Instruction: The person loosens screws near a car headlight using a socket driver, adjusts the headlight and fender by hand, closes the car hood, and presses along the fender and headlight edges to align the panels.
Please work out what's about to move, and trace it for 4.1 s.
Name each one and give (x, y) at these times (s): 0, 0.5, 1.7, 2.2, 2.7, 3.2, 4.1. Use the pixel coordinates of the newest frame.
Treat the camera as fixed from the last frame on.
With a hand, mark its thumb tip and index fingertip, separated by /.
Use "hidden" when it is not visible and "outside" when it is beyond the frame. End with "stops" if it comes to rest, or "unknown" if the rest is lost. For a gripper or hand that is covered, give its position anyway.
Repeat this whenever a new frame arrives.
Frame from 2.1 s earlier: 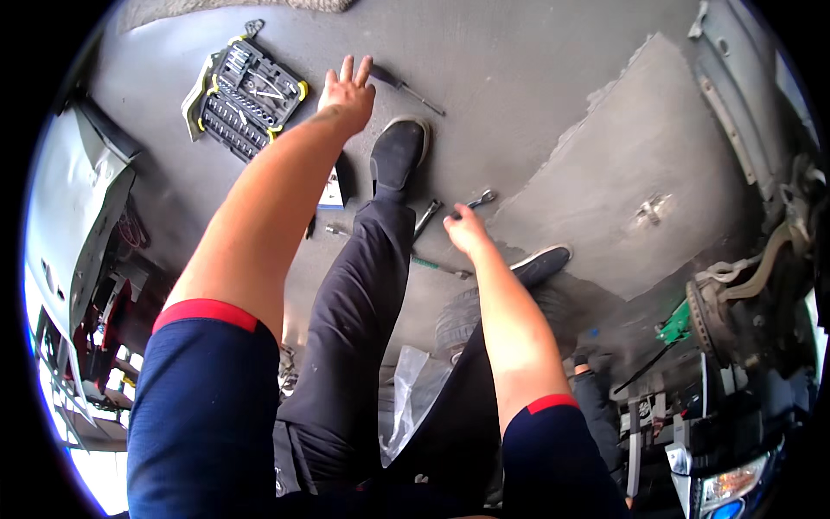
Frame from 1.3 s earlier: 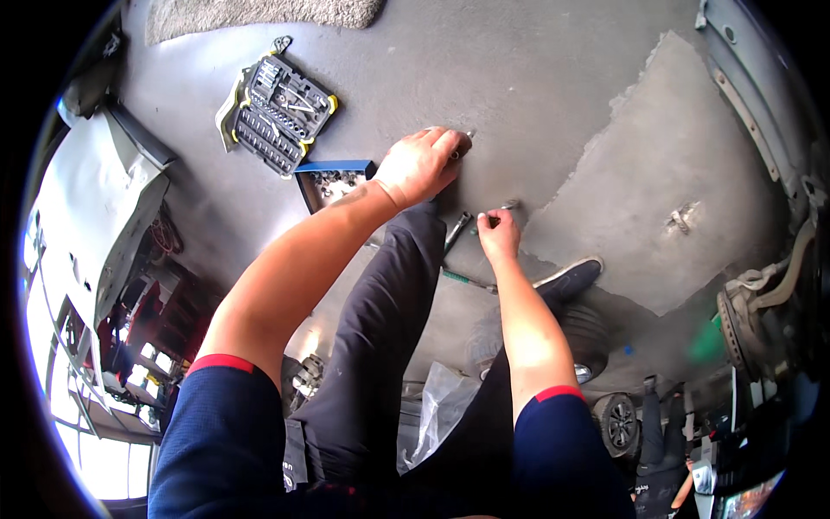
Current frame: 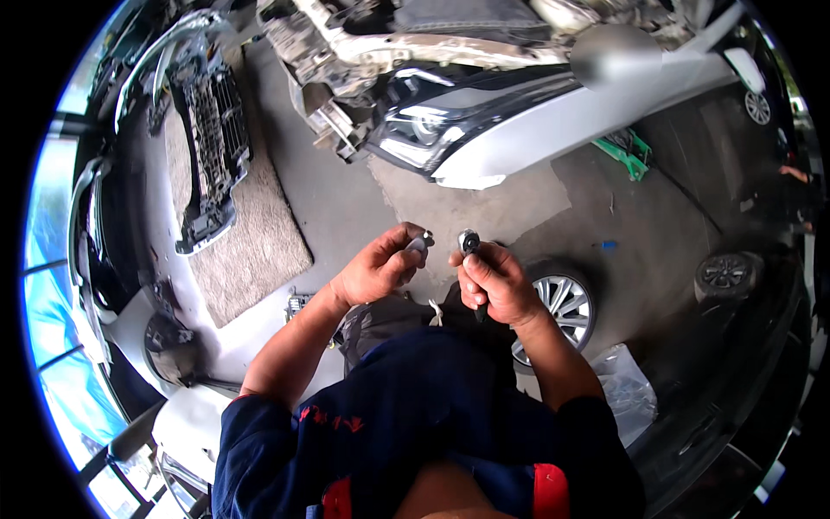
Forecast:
black-handled socket driver: (415, 250) (575, 223) (584, 27) (581, 35) (583, 33) (571, 28) (571, 34)
green-handled ratchet wrench: (475, 275) (631, 241) (609, 6) (653, 61) (624, 51) (594, 42) hidden
left hand: (415, 256)/(429, 246) (582, 240)/(592, 216) (573, 93)/(552, 62) (578, 93)/(556, 68) (580, 90)/(557, 67) stops
right hand: (471, 256)/(451, 266) (630, 210)/(624, 251) (603, 8)/(608, 3) (592, 17)/(595, 9) (592, 28)/(592, 14) (574, 0)/(571, 9) (581, 14)/(591, 20)

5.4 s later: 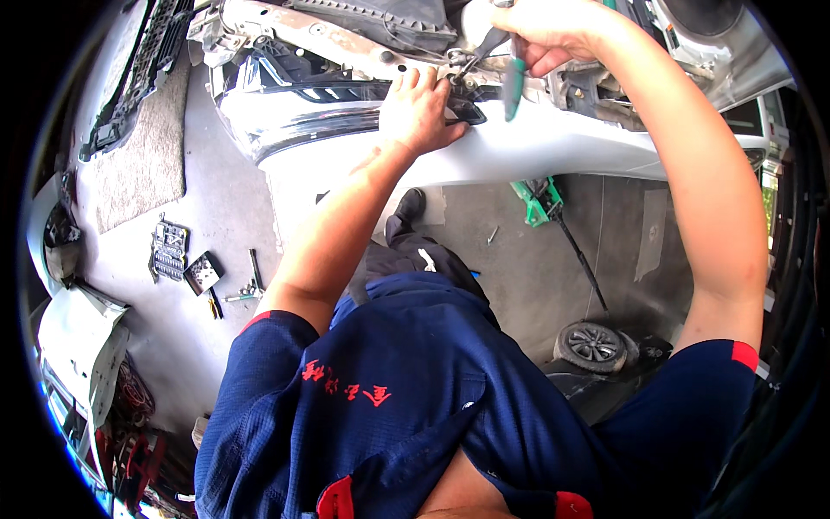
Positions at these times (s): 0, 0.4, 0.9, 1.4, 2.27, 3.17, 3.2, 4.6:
black-handled socket driver: (481, 52) (483, 53) (475, 53) (477, 57) (534, 90) (613, 57) (613, 57) (617, 67)
green-handled ratchet wrench: (515, 73) (522, 77) (552, 88) (581, 99) (576, 197) (566, 56) (566, 56) (582, 75)
left hand: (461, 124)/(440, 89) (461, 122)/(440, 86) (461, 124)/(440, 89) (460, 122)/(439, 86) (457, 124)/(438, 85) (443, 122)/(429, 91) (440, 122)/(426, 92) (434, 118)/(433, 87)
right hand: (503, 56)/(515, 60) (502, 46)/(511, 57) (496, 38)/(491, 34) (494, 37)/(492, 37) (561, 82)/(561, 89) (608, 63)/(605, 75) (604, 62)/(602, 75) (420, 112)/(444, 77)

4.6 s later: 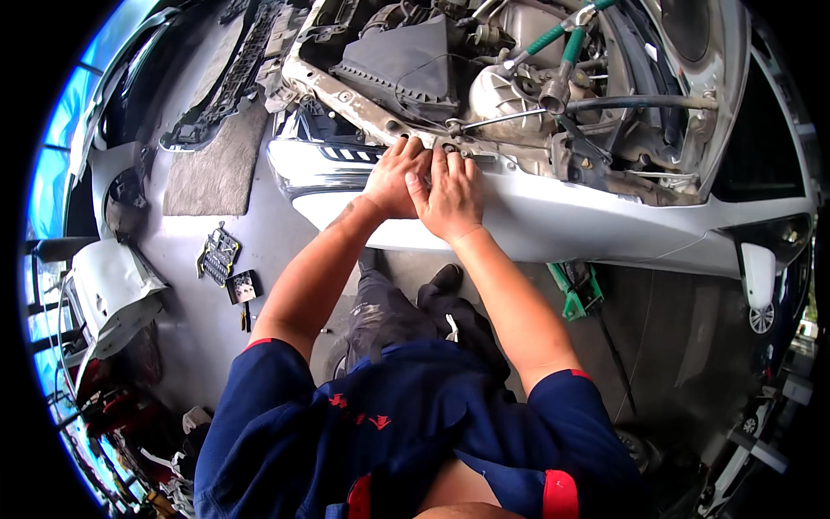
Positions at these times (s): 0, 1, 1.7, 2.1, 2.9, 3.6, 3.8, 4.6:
black-handled socket driver: (626, 123) (626, 123) (626, 123) (626, 123) (626, 123) (626, 123) (624, 122) (528, 197)
green-handled ratchet wrench: (584, 139) (584, 139) (584, 139) (584, 139) (584, 139) (584, 139) (583, 138) (530, 249)
left hand: (431, 184)/(433, 155) (410, 150)/(405, 145) (411, 149)/(404, 146) (424, 162)/(430, 138) (444, 159)/(432, 159) (449, 172)/(435, 154) stops
right hand: (409, 176)/(441, 145) (418, 179)/(434, 157) (424, 179)/(437, 155) (424, 183)/(435, 160) (431, 180)/(438, 170) (620, 155)/(630, 166) (606, 130)/(615, 152) (620, 228)/(607, 206)

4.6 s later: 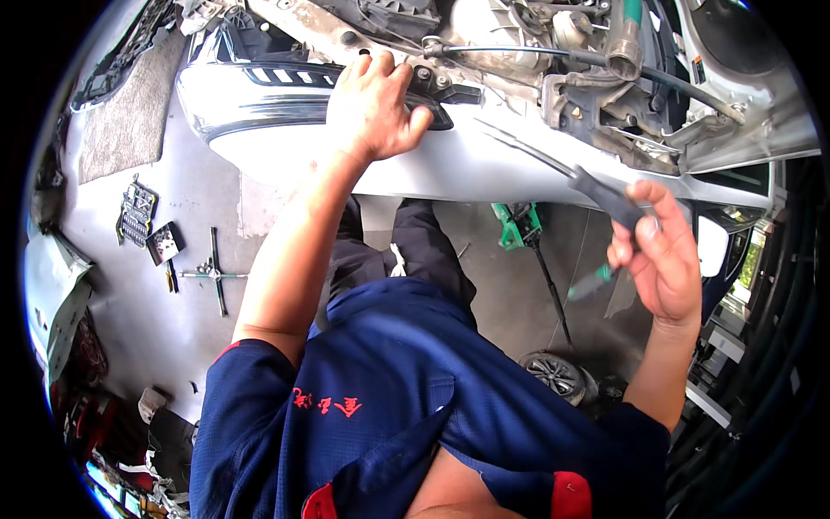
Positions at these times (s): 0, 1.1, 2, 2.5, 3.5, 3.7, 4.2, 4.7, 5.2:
black-handled socket driver: (577, 176) (411, 45) (407, 40) (410, 48) (391, 39) (426, 31) (395, 31) (384, 12) outside
green-handled ratchet wrench: (607, 271) (472, 85) (483, 65) hidden hidden (526, 82) (527, 65) outside outside
left hand: (418, 104)/(403, 78) (423, 124)/(408, 81) (425, 126)/(409, 78) (426, 118)/(407, 73) (428, 124)/(411, 76) (432, 124)/(417, 74) (432, 122)/(414, 77) (429, 126)/(412, 81) (429, 133)/(417, 85)
right hand: (650, 222)/(631, 188) (544, 77)/(524, 49) (537, 46)/(512, 17) (467, 19)/(467, 20) (459, 64)/(468, 42) outside/(503, 25) (464, 47)/(508, 65) (478, 57)/(485, 41) (472, 58)/(494, 57)

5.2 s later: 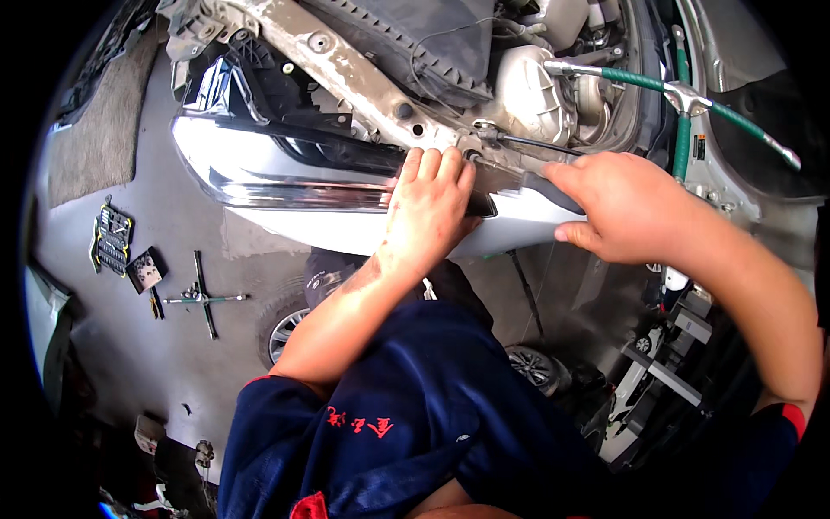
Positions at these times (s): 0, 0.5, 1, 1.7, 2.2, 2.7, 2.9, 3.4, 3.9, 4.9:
black-handled socket driver: (528, 180) (527, 188) (529, 185) (531, 184) (528, 185) (531, 182) (535, 183) (534, 185) (533, 180) (436, 363)
green-handled ratchet wrench: (595, 209) (598, 235) (600, 262) (608, 261) (600, 200) (616, 251) (617, 255) (607, 195) (537, 313) (462, 406)
right hand: (554, 202)/(561, 185) (556, 200)/(561, 193) (559, 186)/(555, 204) (556, 176)/(539, 183) (551, 202)/(541, 171) (552, 179)/(541, 179) (554, 179)/(548, 175) (553, 190)/(546, 170) (558, 171)/(554, 164) (465, 377)/(454, 367)

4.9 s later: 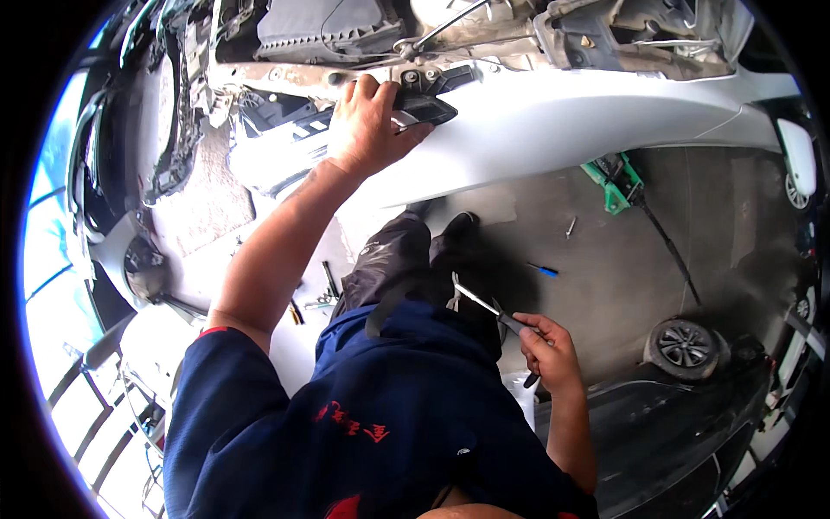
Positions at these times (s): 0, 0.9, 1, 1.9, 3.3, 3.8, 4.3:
black-handled socket driver: (503, 318) (423, 325) (415, 330) (358, 321) (376, 268) stops
green-handled ratchet wrench: (534, 374) (403, 375) (395, 381) (347, 317) (361, 282) stops
left hand: (424, 130)/(398, 90) (350, 151)/(364, 90) (351, 151)/(364, 91) (342, 137)/(355, 83) (277, 61)/(318, 18) (348, 135)/(359, 75) (272, 184)/(288, 164)
right hand: (523, 330)/(515, 319) (423, 335)/(427, 331) (415, 342)/(419, 338) (340, 326)/(342, 322) (340, 267)/(344, 267) (334, 312)/(332, 312) (303, 307)/(309, 301)

